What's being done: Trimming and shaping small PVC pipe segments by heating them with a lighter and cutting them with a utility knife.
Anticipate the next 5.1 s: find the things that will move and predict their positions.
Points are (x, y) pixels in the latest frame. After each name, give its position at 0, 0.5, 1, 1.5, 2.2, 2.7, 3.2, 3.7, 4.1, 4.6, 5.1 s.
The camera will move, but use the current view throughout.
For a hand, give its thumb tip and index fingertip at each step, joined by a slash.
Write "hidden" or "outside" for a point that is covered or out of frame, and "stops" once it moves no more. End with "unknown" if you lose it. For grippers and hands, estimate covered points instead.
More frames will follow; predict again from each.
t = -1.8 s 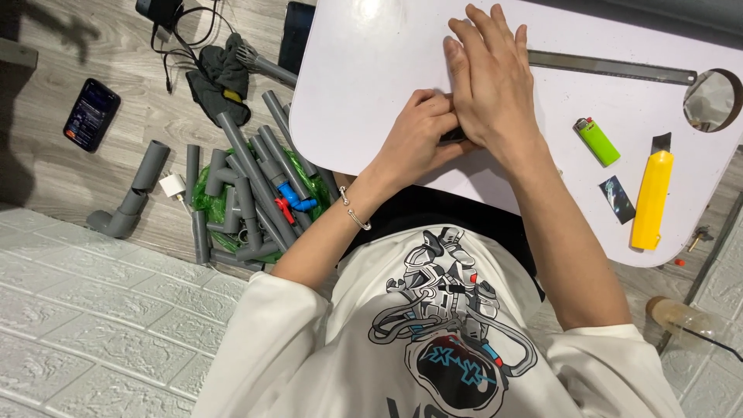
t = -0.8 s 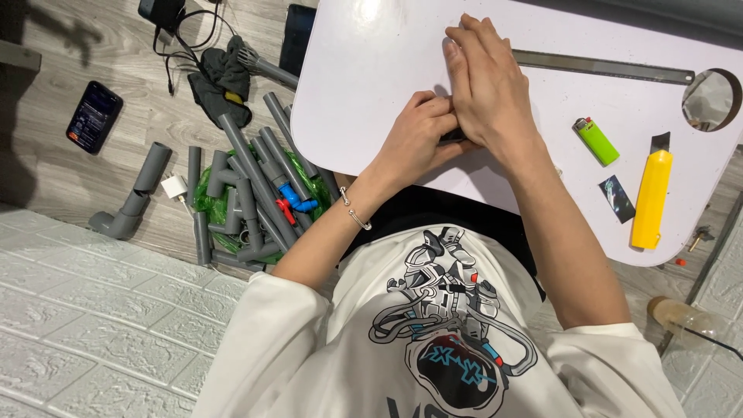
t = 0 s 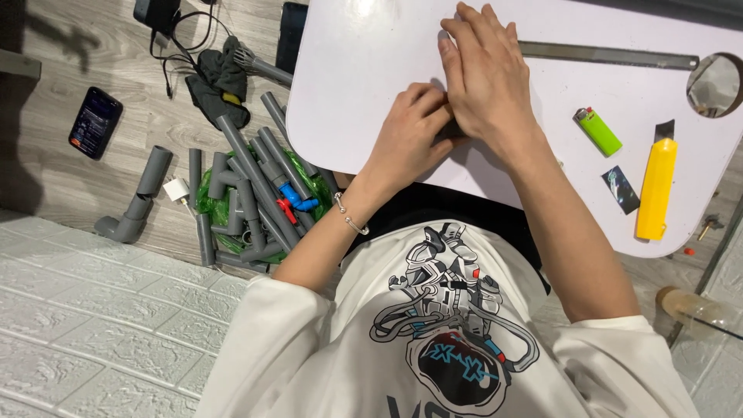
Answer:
short gray PVC pipe segment: hidden hidden hidden (448, 124) (445, 129) (469, 127) (474, 135) (463, 118) (473, 131) (474, 137) (477, 138)
left hand: (451, 142)/(455, 114) (461, 143)/(463, 110) (463, 145)/(464, 105) (462, 147)/(460, 112) (470, 145)/(461, 117) (474, 152)/(477, 112) (482, 153)/(483, 114) (466, 143)/(470, 84) (471, 152)/(487, 110) (470, 154)/(489, 113) (471, 156)/(491, 115)
right hand: (447, 46)/(446, 25) (447, 47)/(448, 24) (447, 46)/(450, 16) (439, 41)/outside (426, 53)/outside (516, 57)/(519, 20) (484, 153)/(486, 122) (493, 155)/(508, 117) (493, 158)/(509, 117) (482, 150)/(490, 125) (484, 149)/(489, 123)

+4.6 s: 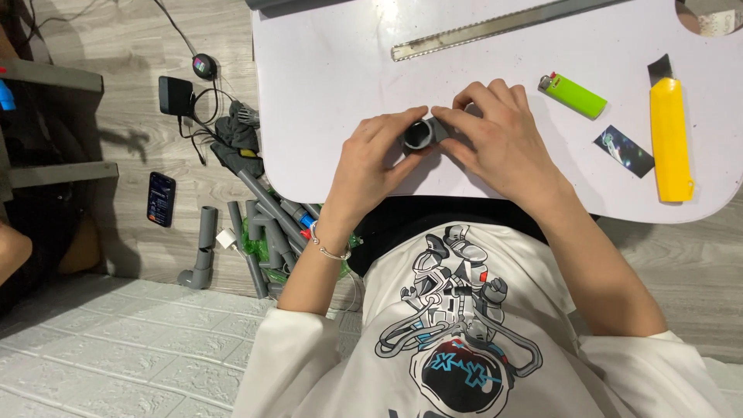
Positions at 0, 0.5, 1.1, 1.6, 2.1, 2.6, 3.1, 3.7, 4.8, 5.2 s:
green lighter: (572, 95) (572, 95) (563, 94) (543, 151) (483, 196) (490, 201) (506, 189) (518, 213) (523, 213) (524, 210)
short gray PVC pipe segment: (418, 136) (423, 136) (431, 140) (435, 139) (425, 160) (413, 184) (398, 216) (409, 228) stops
curved gray PVC strip: (438, 129) (440, 129) hidden hidden (424, 147) (427, 142) (453, 164) (471, 167) stops
left hand: (424, 151)/(421, 111) (426, 154)/(425, 112) (430, 156)/(445, 109) (440, 149)/(446, 106) (384, 155)/(395, 147) (415, 183)/(432, 180) (453, 233)/(438, 214) (469, 242)/(457, 222) (466, 246)/(461, 229) (457, 236)/(461, 226)
right hand: (438, 144)/(438, 118) (443, 142)/(438, 115) (556, 102)/(561, 71) (548, 154)/(534, 124) (480, 191)/(466, 165) (482, 193)/(467, 161) (507, 198)/(487, 164) (500, 201)/(514, 179) (503, 198)/(529, 197) (500, 198)/(524, 193)

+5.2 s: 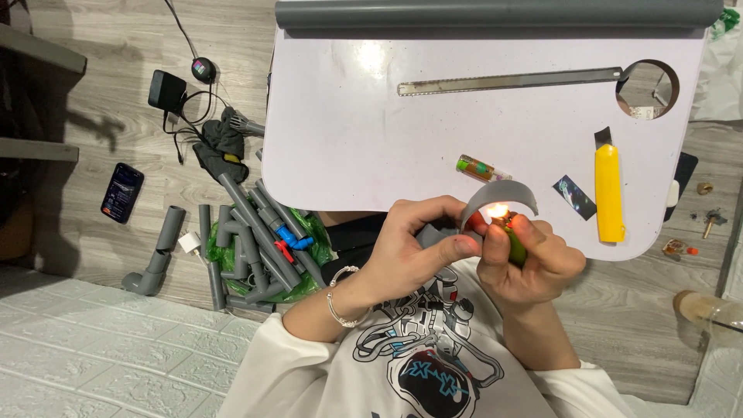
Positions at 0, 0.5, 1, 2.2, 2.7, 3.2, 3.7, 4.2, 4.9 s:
short gray PVC pipe segment: (431, 236) (430, 236) (433, 237) (436, 245) (435, 243) (434, 242) (434, 241) (434, 242) (440, 259)
curved gray PVC strip: (498, 192) (494, 191) (497, 190) (501, 197) (501, 197) (500, 195) (500, 194) (499, 196) (509, 214)
left hand: (480, 244)/(477, 238) (472, 231)/(477, 241) (475, 231)/(483, 242) (482, 242)/(483, 251) (480, 243)/(485, 246) (478, 241)/(485, 246) (476, 236)/(480, 244) (477, 238)/(484, 244) (494, 266)/(487, 248)
right hand: (498, 222)/(519, 221) (497, 220)/(501, 209) (500, 216)/(495, 210) (494, 224)/(500, 212) (498, 226)/(501, 212) (497, 224)/(504, 211) (495, 221)/(512, 215) (499, 222)/(501, 216) (505, 234)/(511, 225)

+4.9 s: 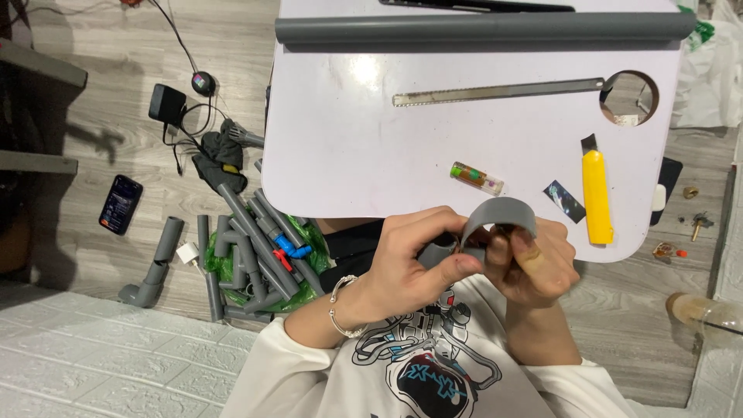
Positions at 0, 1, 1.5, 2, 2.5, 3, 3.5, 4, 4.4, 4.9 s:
green lighter: (511, 242) (538, 276) (522, 203) (514, 171) (561, 132) (545, 135) stops
short gray PVC pipe segment: (434, 254) (445, 274) (441, 229) (432, 200) (430, 169) (429, 148) (429, 133) hidden hidden hidden
curved gray PVC strip: (498, 210) (536, 237) (526, 176) (501, 143) (409, 136) (400, 144) stops
left hand: (485, 259)/(479, 244) (509, 320)/(494, 260) (507, 245)/(490, 212) (487, 197)/(479, 188) (408, 152)/(393, 128) (427, 195)/(435, 170) (400, 162)/(396, 133) (400, 161)/(399, 133) (399, 160)/(399, 134) (395, 164)/(392, 129)
right hand: (496, 233)/(501, 223) (506, 252)/(537, 321) (503, 197)/(505, 199) (498, 173)/(496, 167) (546, 130)/(559, 124) (429, 201)/(420, 167) (426, 150)/(416, 123) (410, 132)/(414, 126) (421, 132)/(419, 128) (420, 135)/(420, 129)

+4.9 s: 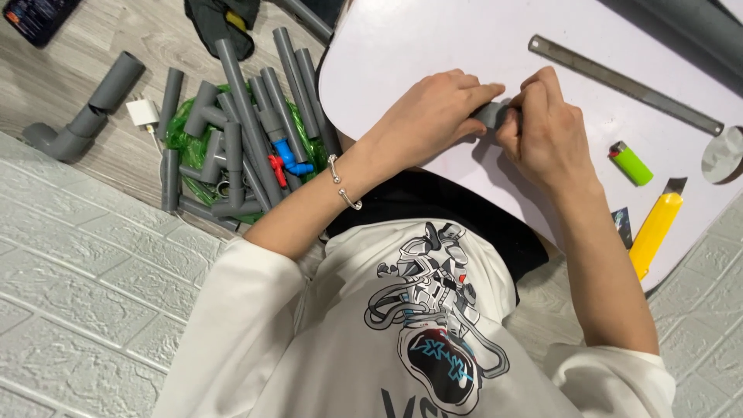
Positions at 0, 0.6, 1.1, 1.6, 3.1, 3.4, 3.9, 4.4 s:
short gray PVC pipe segment: hidden hidden hidden hidden (584, 114) (507, 119) (564, 132) (564, 132)
curved gray PVC strip: (492, 114) (486, 114) (488, 117) (483, 114) (494, 119) (463, 115) (528, 137) (581, 179)
left hand: (478, 131)/(499, 88) (478, 132)/(490, 104) (474, 133)/(484, 105) (473, 132)/(485, 104) (471, 131)/(484, 101) (464, 132)/(480, 107) (498, 163)/(517, 118) (549, 202)/(570, 174)
right hand: (513, 108)/(521, 102) (508, 106)/(518, 102) (510, 105)/(518, 101) (506, 102)/(514, 101) (574, 97)/(583, 95) (478, 126)/(502, 99) (541, 155)/(565, 106) (585, 178)/(591, 155)

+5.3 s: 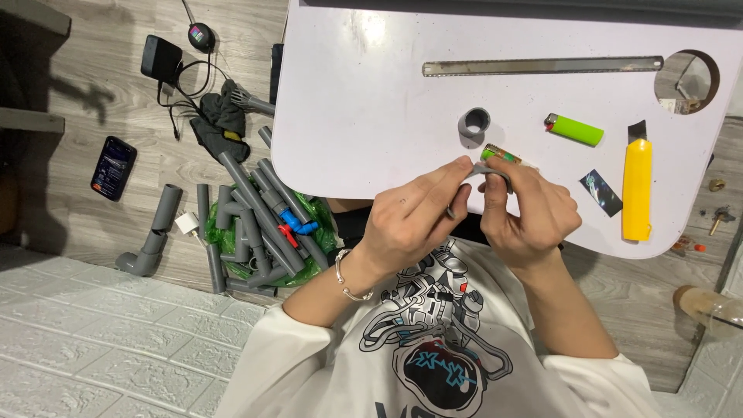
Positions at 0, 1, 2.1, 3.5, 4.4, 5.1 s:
short gray PVC pipe segment: (475, 123) (475, 123) (475, 123) (475, 123) (443, 137) (421, 142)
curved gray PVC strip: (479, 170) (472, 186) (489, 208) (468, 171) (411, 143) (401, 146)
left hand: (465, 182)/(470, 162) (464, 187)/(470, 175) (473, 204)/(481, 206) (467, 210)/(472, 162) (391, 164)/(382, 112) (398, 160)/(395, 133)
right hand: (494, 168)/(487, 156) (476, 180)/(477, 171) (490, 195)/(486, 196) (495, 178)/(488, 161) (440, 151)/(440, 117) (418, 157)/(414, 129)

